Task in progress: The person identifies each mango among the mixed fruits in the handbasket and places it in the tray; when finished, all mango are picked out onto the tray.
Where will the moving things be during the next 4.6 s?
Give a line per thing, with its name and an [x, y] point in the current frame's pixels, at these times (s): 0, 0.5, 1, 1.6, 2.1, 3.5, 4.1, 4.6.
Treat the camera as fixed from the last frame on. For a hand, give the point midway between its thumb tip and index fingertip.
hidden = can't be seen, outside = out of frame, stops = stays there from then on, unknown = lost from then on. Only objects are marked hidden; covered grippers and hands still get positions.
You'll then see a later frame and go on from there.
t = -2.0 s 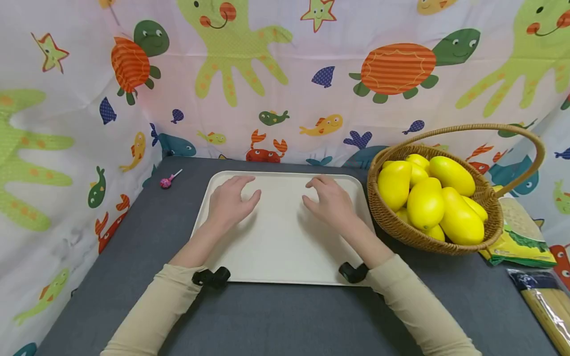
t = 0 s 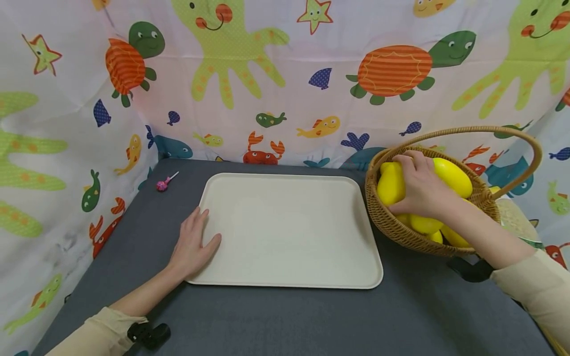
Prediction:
yellow mango: [392, 184] [410, 175] [393, 187] [317, 205] [268, 203] [235, 192] stops
right hand: [392, 183] [410, 172] [398, 183] [319, 199] [270, 197] [239, 186] stops

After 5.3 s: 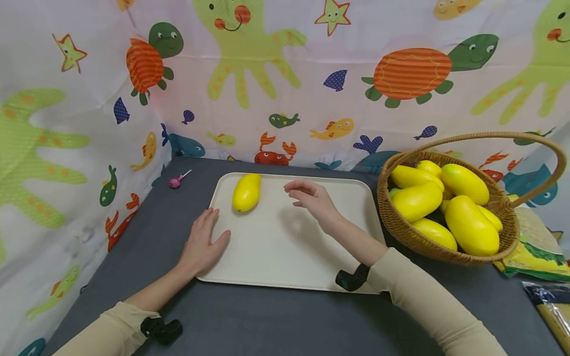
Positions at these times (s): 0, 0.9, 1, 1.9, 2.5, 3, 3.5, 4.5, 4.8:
yellow mango: [417, 201] [417, 201] [413, 203] [425, 196] [383, 180] [322, 182] [300, 187] [285, 191] [285, 193]
right hand: [289, 189] [404, 190] [403, 193] [416, 198] [387, 174] [324, 178] [300, 185] [284, 191] [284, 196]

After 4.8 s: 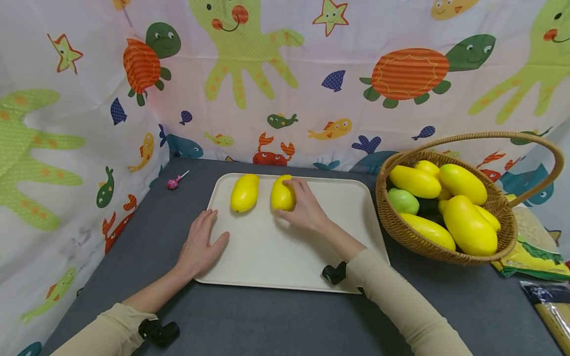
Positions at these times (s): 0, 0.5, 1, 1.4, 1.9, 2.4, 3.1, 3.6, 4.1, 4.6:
yellow mango: [414, 181] [414, 181] [414, 181] [414, 181] [414, 181] [417, 180] [418, 177] [428, 193] [374, 206] [332, 200]
right hand: [282, 196] [282, 196] [284, 195] [301, 192] [371, 194] [411, 173] [416, 175] [429, 187] [383, 199] [340, 198]

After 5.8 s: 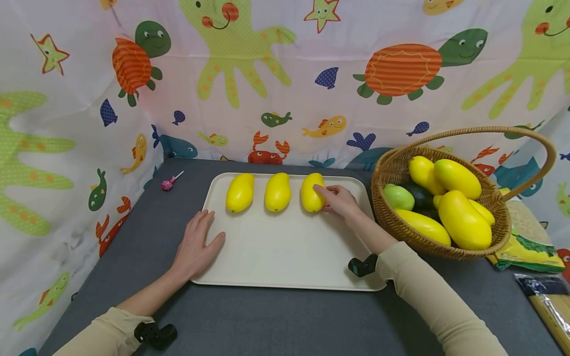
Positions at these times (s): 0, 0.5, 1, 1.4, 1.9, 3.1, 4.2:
yellow mango: [464, 220] [464, 220] [464, 220] [464, 220] [464, 220] [465, 219] [402, 201]
right hand: [323, 187] [324, 188] [330, 187] [336, 189] [379, 199] [458, 211] [408, 190]

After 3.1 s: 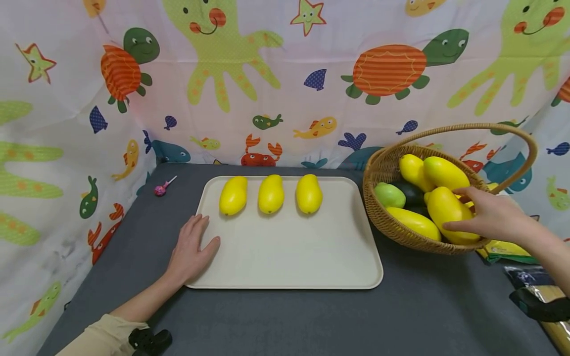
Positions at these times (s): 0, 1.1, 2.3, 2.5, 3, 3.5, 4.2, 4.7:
yellow mango: [452, 215] [390, 198] [336, 207] [337, 202] [339, 195] stops
right hand: [447, 207] [397, 188] [345, 199] [348, 196] [348, 190] stops

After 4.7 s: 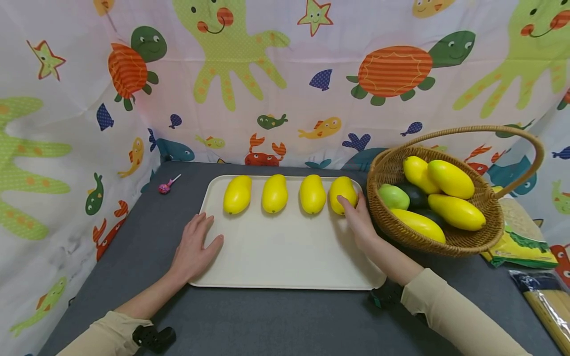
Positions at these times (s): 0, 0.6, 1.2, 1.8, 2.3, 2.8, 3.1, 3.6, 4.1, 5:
yellow mango: [451, 179] [451, 179] [451, 179] [448, 177] [447, 175] [439, 182] [425, 191] [355, 207] [293, 229] [246, 247]
right hand: [354, 192] [344, 211] [398, 192] unknown

